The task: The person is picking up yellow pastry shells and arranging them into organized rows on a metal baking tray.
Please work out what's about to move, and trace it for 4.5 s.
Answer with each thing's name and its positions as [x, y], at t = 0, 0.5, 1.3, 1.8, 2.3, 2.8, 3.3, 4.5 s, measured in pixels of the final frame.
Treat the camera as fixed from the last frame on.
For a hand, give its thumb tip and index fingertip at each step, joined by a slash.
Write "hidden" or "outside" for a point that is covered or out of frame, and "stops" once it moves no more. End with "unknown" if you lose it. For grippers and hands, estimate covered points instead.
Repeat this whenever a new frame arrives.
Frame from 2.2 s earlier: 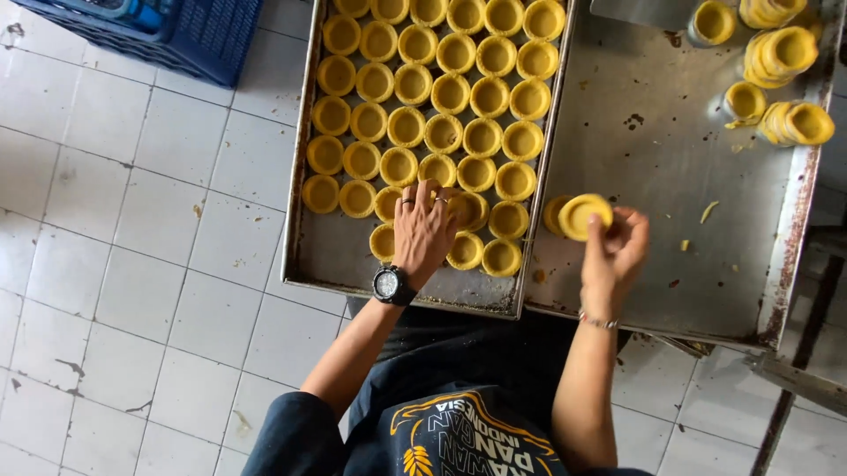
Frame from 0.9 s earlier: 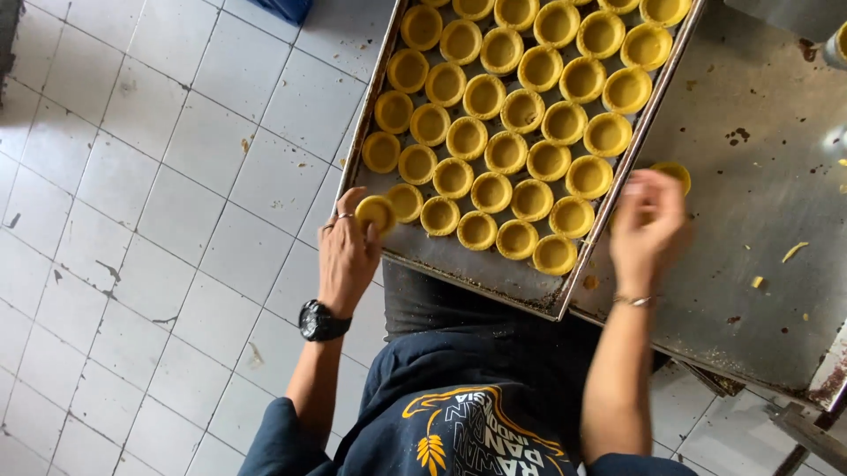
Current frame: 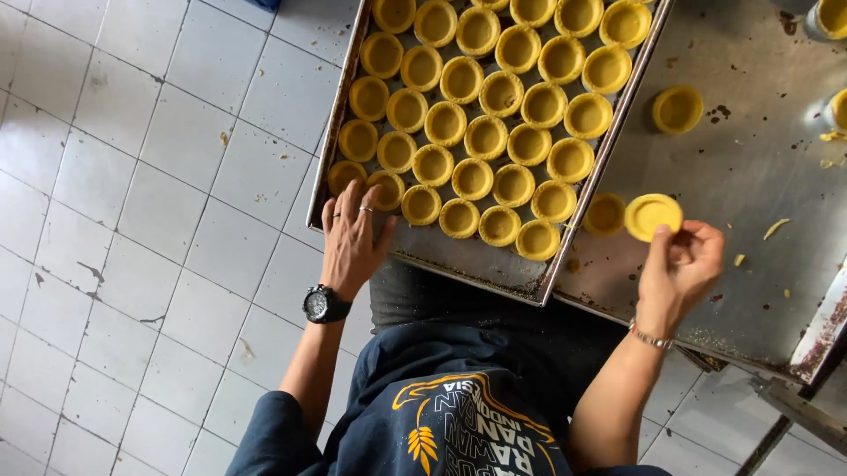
yellow pastry shell: [652, 217] [509, 266] [532, 272] stops
yellow pastry shell: [678, 108] [678, 108] [678, 108] [668, 167] [486, 256] stops
yellow pastry shell: [603, 214] [603, 214] [603, 214] [603, 214] [603, 214] [603, 214] [603, 214] [424, 240]
left hand: [392, 218]/[377, 187] [508, 295]/[499, 279] [552, 316]/[546, 279] [511, 278]/[508, 258] [487, 287]/[482, 273] [496, 290]/[489, 272] [504, 290]/[500, 275] [436, 250]/[426, 239]
right hand: [666, 227]/[680, 227] [617, 215]/[624, 207] [635, 124]/[655, 113] [681, 167]/[697, 168] [526, 211]/[540, 200] [510, 209]/[517, 200] [625, 203]/[645, 188] [465, 209]/[473, 191]

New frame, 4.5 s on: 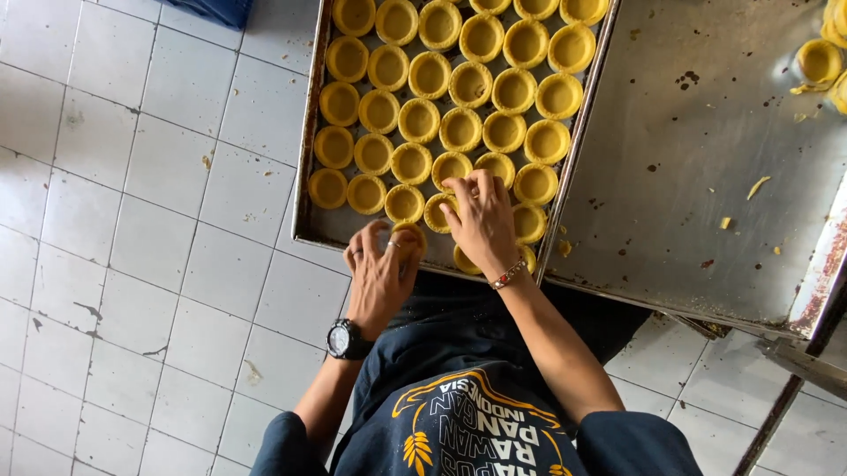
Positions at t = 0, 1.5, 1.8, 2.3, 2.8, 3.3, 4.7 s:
yellow pastry shell: [408, 241] [431, 243] stops
left hand: [419, 250]/[408, 240] [465, 272]/[461, 240] [451, 279]/[448, 256] [456, 276]/[457, 254] [455, 272]/[455, 263] [454, 262]/[454, 262] [456, 259]/[453, 262]
right hand: [444, 205]/[450, 187] [449, 195]/[454, 188] [521, 161]/[522, 158] [523, 165]/[521, 165] stops

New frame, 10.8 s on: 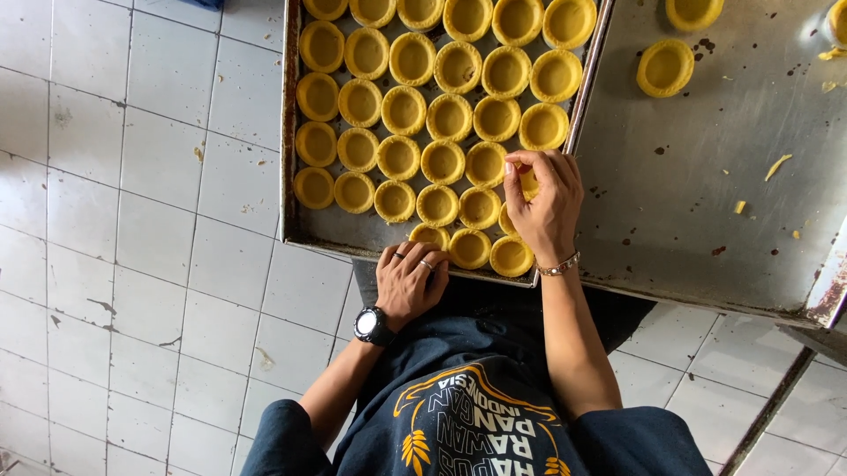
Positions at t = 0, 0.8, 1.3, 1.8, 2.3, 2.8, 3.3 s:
yellow pastry shell: [693, 8] [693, 8] [703, 138] [708, 213] [642, 224] [419, 263] [348, 246]
yellow pastry shell: hidden [698, 25] [694, 135] [689, 230] [671, 231] [669, 238] [628, 185]
yellow pastry shell: [664, 67] [664, 67] [640, 184] [631, 228] [583, 237] stops
left hand: [448, 260]/[444, 262] [449, 261]/[446, 264] [454, 264]/[452, 266] [451, 263]/[456, 262] [453, 269]/[456, 268] [426, 250]/[398, 217] [388, 266]/[370, 245]
right hand: [511, 163]/[509, 163] [511, 162]/[509, 161] [661, 40]/[666, 1] [645, 215]/[681, 191] [622, 219]/[639, 214] [559, 206]/[557, 195] [638, 171]/[649, 178]

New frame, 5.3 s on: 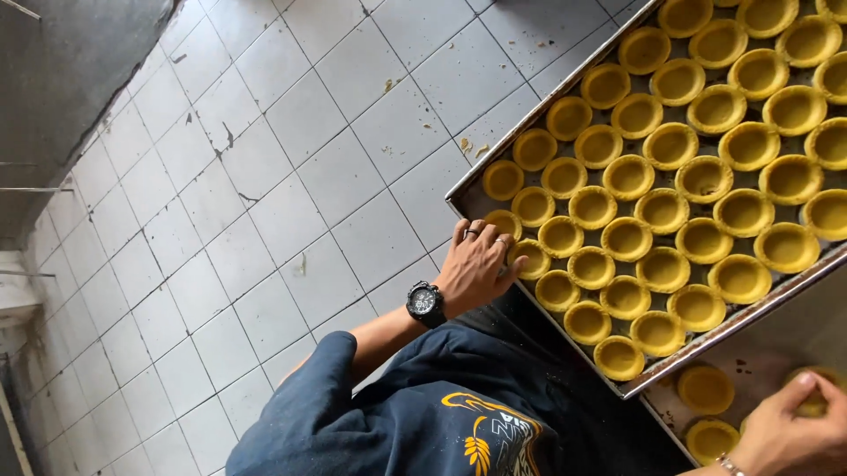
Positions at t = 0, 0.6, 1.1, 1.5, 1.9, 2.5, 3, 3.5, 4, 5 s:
yellow pastry shell: [817, 390] [662, 324] [529, 266] [457, 213] [456, 208] [464, 210] [464, 207] [467, 204] [481, 203] [481, 203]
left hand: [525, 259]/[509, 245] [519, 260]/[498, 254] [532, 268]/[536, 234] [454, 217]/[457, 194] [458, 209]/[458, 182] [476, 237]/[466, 226] [475, 236]/[471, 217] [476, 236]/[471, 220] [508, 257]/[523, 245] [558, 336]/[556, 341]

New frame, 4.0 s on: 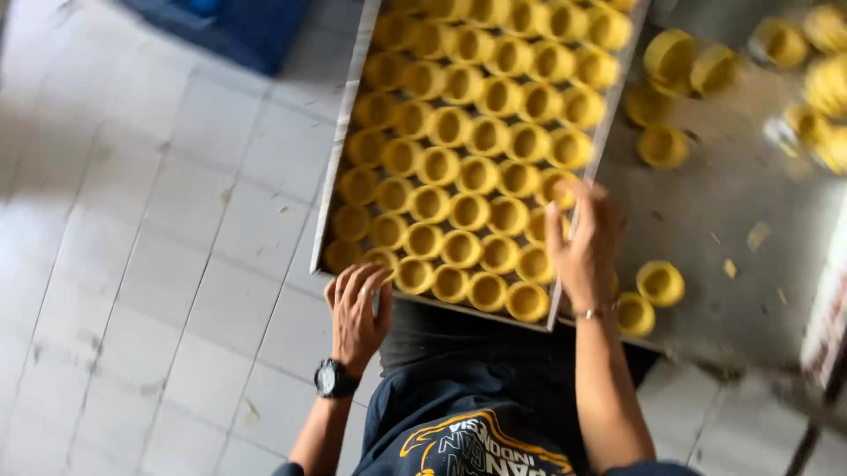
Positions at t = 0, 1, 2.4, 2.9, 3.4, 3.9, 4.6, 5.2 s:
metal baking tray of pastry shells: [476, 126] [476, 126] [414, 179] [466, 199] outside outside outside outside
yellow pastry shell: hidden hidden [638, 90] [638, 90] [646, 92] [654, 95] [668, 219] [668, 219]
left hand: [389, 286]/[391, 269] [468, 318]/[470, 323] [290, 241]/[297, 257] unknown
right hand: [546, 211]/[554, 190] [637, 83]/[660, 61] [532, 320]/[536, 335] [568, 399]/[568, 336] outside outside outside outside

